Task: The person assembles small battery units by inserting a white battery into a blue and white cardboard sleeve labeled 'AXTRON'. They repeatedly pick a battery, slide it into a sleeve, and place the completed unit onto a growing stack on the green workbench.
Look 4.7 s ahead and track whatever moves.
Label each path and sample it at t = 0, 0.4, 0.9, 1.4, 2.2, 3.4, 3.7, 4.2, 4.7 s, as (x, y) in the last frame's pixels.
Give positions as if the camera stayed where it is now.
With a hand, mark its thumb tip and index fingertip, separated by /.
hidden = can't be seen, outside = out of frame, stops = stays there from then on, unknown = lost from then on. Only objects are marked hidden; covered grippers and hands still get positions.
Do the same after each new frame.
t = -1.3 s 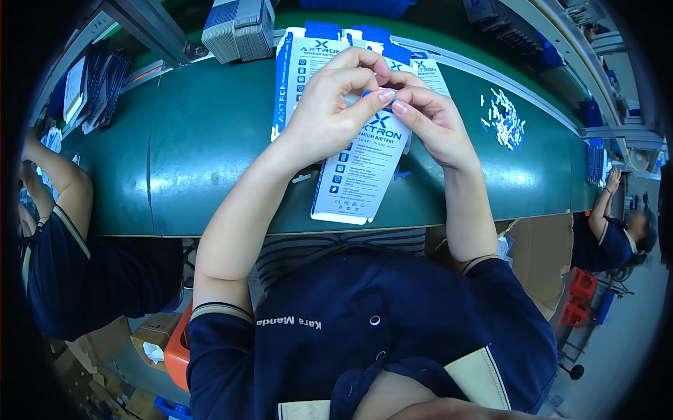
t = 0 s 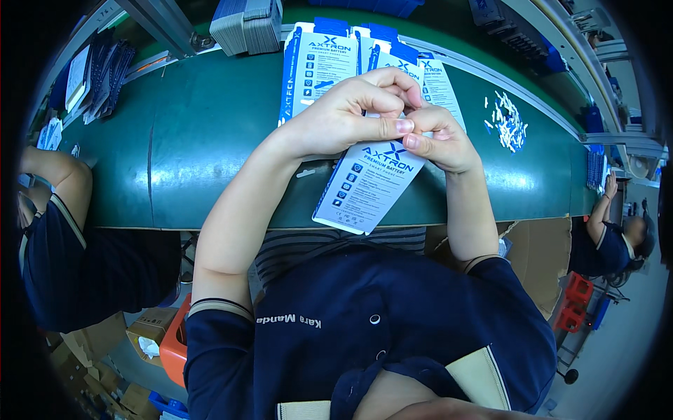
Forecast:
blue and white AXTRON cardboard sleeve: (370, 178) (357, 185) (364, 184) (369, 174) (359, 143) (390, 134) (390, 133) (389, 136) (386, 143)
left hand: (407, 133)/(404, 137) (398, 105)/(400, 124) (409, 125)/(402, 137) (405, 116)/(404, 119) (396, 92)/(387, 44) (386, 78)/(373, 77) (377, 69)/(370, 65) (374, 78)/(370, 74) (383, 81)/(369, 83)
right hand: (404, 145)/(401, 152) (399, 121)/(378, 130) (408, 134)/(393, 143) (402, 135)/(394, 133) (417, 103)/(393, 102) (439, 93)/(436, 96) (438, 79)/(424, 72) (433, 88)/(429, 82) (427, 88)/(431, 95)

